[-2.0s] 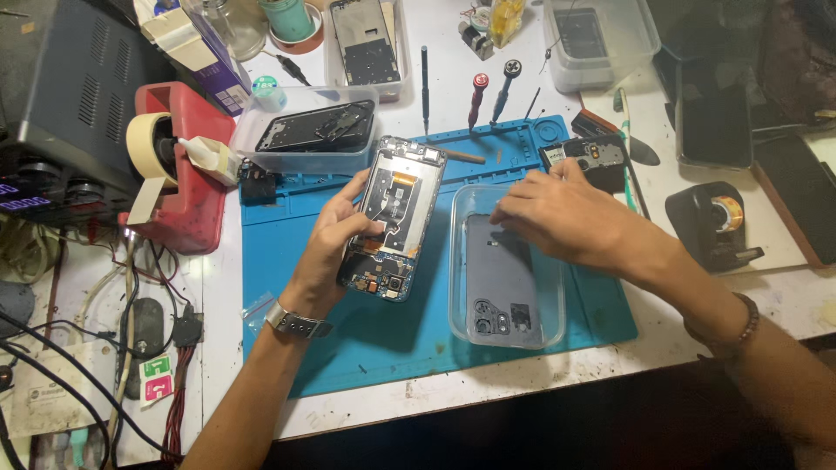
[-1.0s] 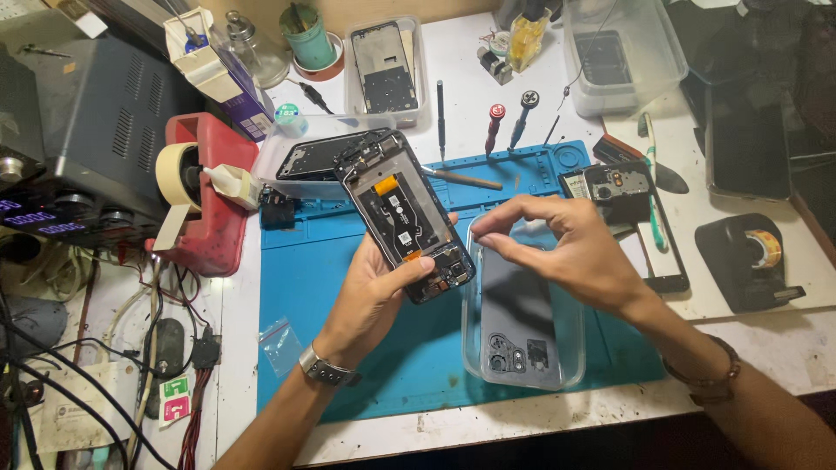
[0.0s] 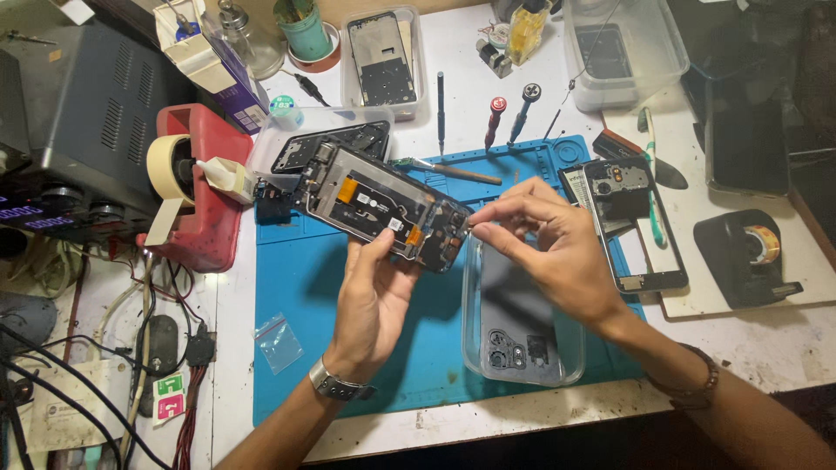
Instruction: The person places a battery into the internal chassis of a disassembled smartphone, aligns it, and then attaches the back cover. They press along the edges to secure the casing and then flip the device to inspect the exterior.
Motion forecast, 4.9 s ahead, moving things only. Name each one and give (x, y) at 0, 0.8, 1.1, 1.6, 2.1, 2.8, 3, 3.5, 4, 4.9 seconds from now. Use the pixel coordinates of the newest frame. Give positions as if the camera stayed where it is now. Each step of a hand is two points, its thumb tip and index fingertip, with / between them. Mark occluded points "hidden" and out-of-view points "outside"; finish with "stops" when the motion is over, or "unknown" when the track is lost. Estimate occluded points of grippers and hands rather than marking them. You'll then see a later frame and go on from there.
open smartphone chassis: (384, 208) (458, 218) (470, 330) (465, 323) (458, 326) (450, 318) (450, 314) (432, 290) (405, 221) (399, 224)
dark gray phone back cover: (517, 317) (517, 317) (517, 317) (517, 317) (517, 317) (517, 317) (517, 317) (517, 317) (517, 317) (567, 334)
left hand: (389, 229)/(384, 206) (326, 212)/(434, 199) (461, 290)/(459, 248) (454, 274)/(474, 263) (451, 273)/(475, 271) (443, 261)/(468, 262) (439, 255)/(456, 273) (419, 234)/(439, 231) (405, 232)/(401, 189) (401, 238)/(399, 190)
right hand: (479, 232)/(473, 218) (538, 179)/(526, 186) (509, 242)/(496, 237) (473, 269)/(471, 257) (474, 279)/(468, 261) (513, 260)/(504, 247) (544, 219)/(555, 201) (630, 146)/(665, 189) (613, 174)/(617, 139) (556, 291)/(558, 302)

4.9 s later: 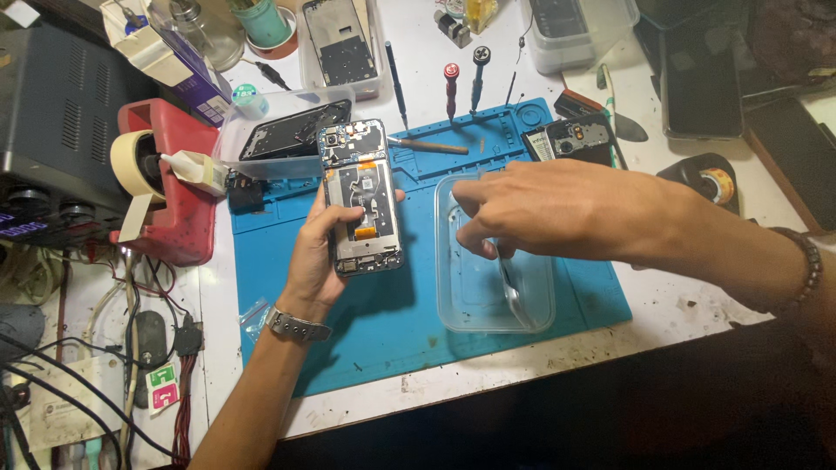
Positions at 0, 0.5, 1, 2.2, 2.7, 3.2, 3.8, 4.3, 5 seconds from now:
open smartphone chassis: (362, 198) (356, 197) (361, 200) (342, 199) (360, 208) (357, 207) (362, 207) (361, 207) (350, 200)
dark gray phone back cover: (515, 281) (483, 234) (489, 210) (439, 219) (443, 224) (434, 227) (446, 227) (471, 207) (585, 140)
transparent phone case: (515, 281) (495, 232) (493, 208) (443, 223) (441, 232) (437, 236) (446, 236) (457, 243) (465, 221)
clear plastic tub: (494, 256) (494, 256) (494, 256) (486, 238) (497, 240) stops
left hand: (363, 212)/(360, 166) (356, 211)/(350, 161) (363, 212)/(356, 163) (366, 204)/(348, 164) (390, 232)/(374, 186) (389, 227)/(373, 195) (392, 234)/(377, 198) (388, 228)/(385, 189) (379, 218)/(387, 187)
right hand: (512, 246)/(513, 256) (524, 232)/(511, 211) (511, 218)/(520, 160) (440, 253)/(417, 182) (427, 265)/(416, 187) (427, 265)/(427, 203) (435, 267)/(436, 203) (463, 252)/(465, 184) (546, 132)/(569, 90)

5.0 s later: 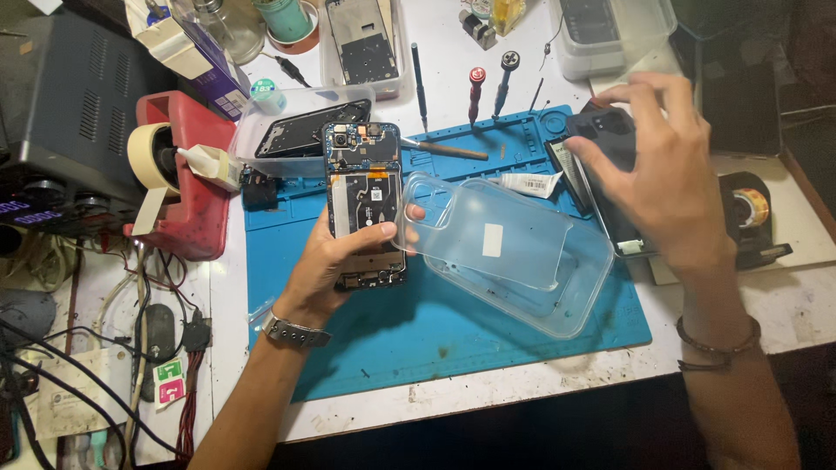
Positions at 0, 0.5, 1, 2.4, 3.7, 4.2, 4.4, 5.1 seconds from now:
open smartphone chassis: (366, 206) (352, 199) (255, 173) (347, 204) (367, 221) (385, 225) (409, 212) (440, 221)
transparent phone case: (483, 232) (597, 175) (624, 189) hidden (624, 195) stops
Infinix phone battery: (575, 175) (575, 175) (575, 175) (585, 127) (493, 203) (578, 140) (536, 177) (448, 240)
left hand: (395, 226)/(404, 194) (366, 197)/(389, 189) (217, 164)/(274, 144) (315, 187)/(380, 184) (379, 211)/(380, 198) (372, 205)/(380, 178) (394, 232)/(387, 179) (421, 247)/(418, 195)
right hand: (573, 145)/(600, 102) (586, 234)/(604, 161) (593, 210)/(601, 180) (616, 100)/(630, 114) (504, 231)/(513, 206) (598, 113)/(580, 108) (541, 175)/(515, 154) (474, 235)/(470, 213)

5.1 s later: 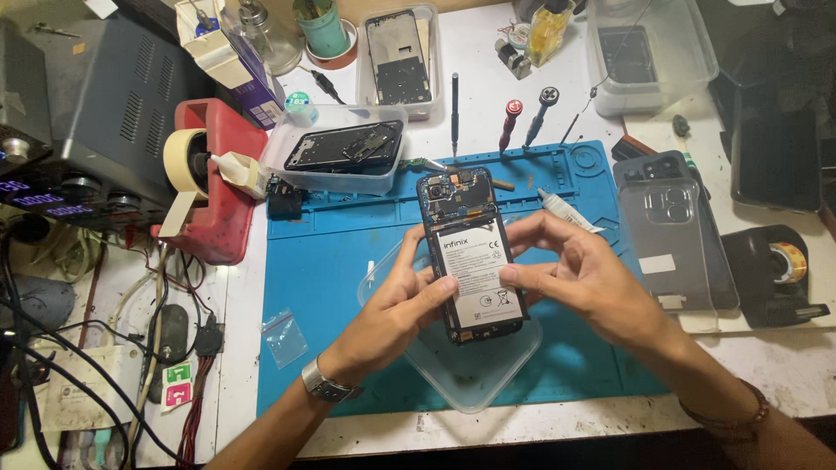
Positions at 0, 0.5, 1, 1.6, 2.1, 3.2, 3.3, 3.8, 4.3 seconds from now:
open smartphone chassis: (472, 253) (467, 248) (469, 250) (446, 234) (432, 222) (450, 234) (451, 234) (459, 243) (438, 228)
Infinix phone battery: (479, 274) (481, 265) (475, 269) (452, 248) (442, 239) (456, 254) (456, 254) (464, 261) (445, 240)
left hand: (451, 280)/(450, 224) (445, 275)/(440, 218) (450, 281)/(449, 221) (429, 261)/(422, 215) (424, 256)/(404, 207) (438, 267)/(425, 211) (439, 267)/(428, 212) (446, 272)/(436, 209) (423, 251)/(409, 199)
right hand: (506, 272)/(502, 247) (515, 262)/(510, 236) (500, 275)/(511, 240) (499, 308)/(524, 289) (493, 285)/(504, 281) (499, 282)/(497, 267) (502, 283)/(502, 263) (506, 291)/(491, 264) (519, 289)/(511, 281)

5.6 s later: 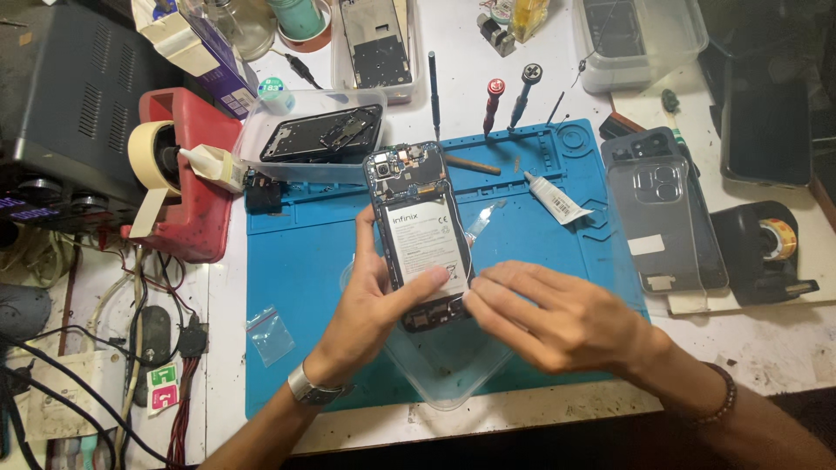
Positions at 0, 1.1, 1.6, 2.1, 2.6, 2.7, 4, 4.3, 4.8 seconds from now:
open smartphone chassis: (422, 236) (453, 261) (459, 268) (450, 284) (455, 291) (455, 291) (435, 271) (438, 275) (448, 288)
Infinix phone battery: (427, 252) (453, 284) (461, 288) (456, 305) (460, 314) (460, 314) (443, 292) (446, 297) (455, 310)
left hand: (440, 272)/(398, 195) (469, 304)/(440, 226) (445, 270)/(448, 245) (452, 273)/(460, 249) (458, 284)/(470, 262) (459, 285)/(470, 265) (435, 263)/(442, 246) (441, 271)/(450, 248) (450, 282)/(460, 258)
right hand: (476, 314)/(462, 304) (480, 264)/(489, 278) (482, 265)/(486, 278) (476, 282)/(473, 289) (486, 264)/(481, 274) (488, 263)/(485, 276) (486, 291)/(472, 269) (492, 291)/(476, 272) (494, 290)/(489, 296)

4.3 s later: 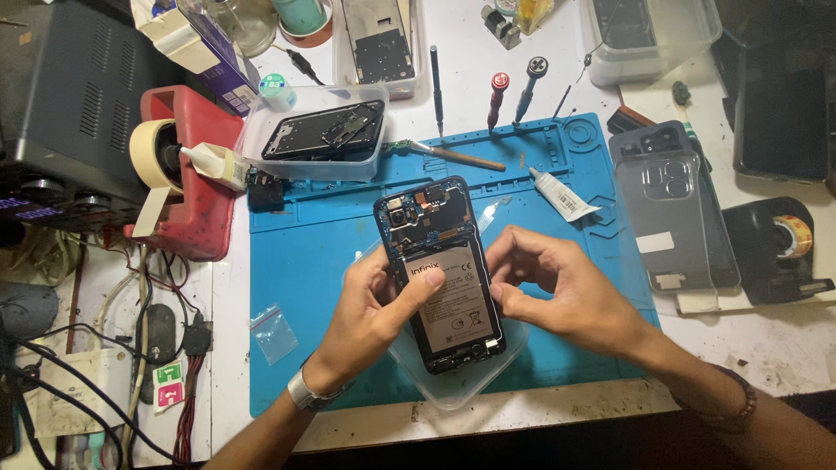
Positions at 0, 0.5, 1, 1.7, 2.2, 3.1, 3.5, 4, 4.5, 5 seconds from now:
open smartphone chassis: (439, 274) (449, 288) (451, 289) (431, 270) (430, 268) (422, 256) (422, 256) (421, 255) (418, 252) (413, 251)
Infinix phone battery: (447, 298) (456, 310) (457, 311) (439, 291) (440, 290) (432, 277) (432, 276) (432, 275) (429, 272) (425, 271)
left hand: (441, 271)/(451, 247) (450, 282)/(461, 258) (453, 283)/(464, 260) (432, 260)/(438, 244) (438, 262)/(440, 245) (414, 257)/(423, 229) (412, 254)/(419, 228) (415, 260)/(419, 233) (409, 253)/(412, 231) (401, 248)/(404, 225)
right hand: (494, 291)/(477, 271) (496, 290)/(491, 295) (494, 286)/(497, 304) (492, 300)/(471, 278) (496, 302)/(472, 271) (494, 307)/(468, 267) (496, 314)/(467, 262) (498, 310)/(470, 263) (498, 307)/(463, 256) (489, 299)/(454, 248)

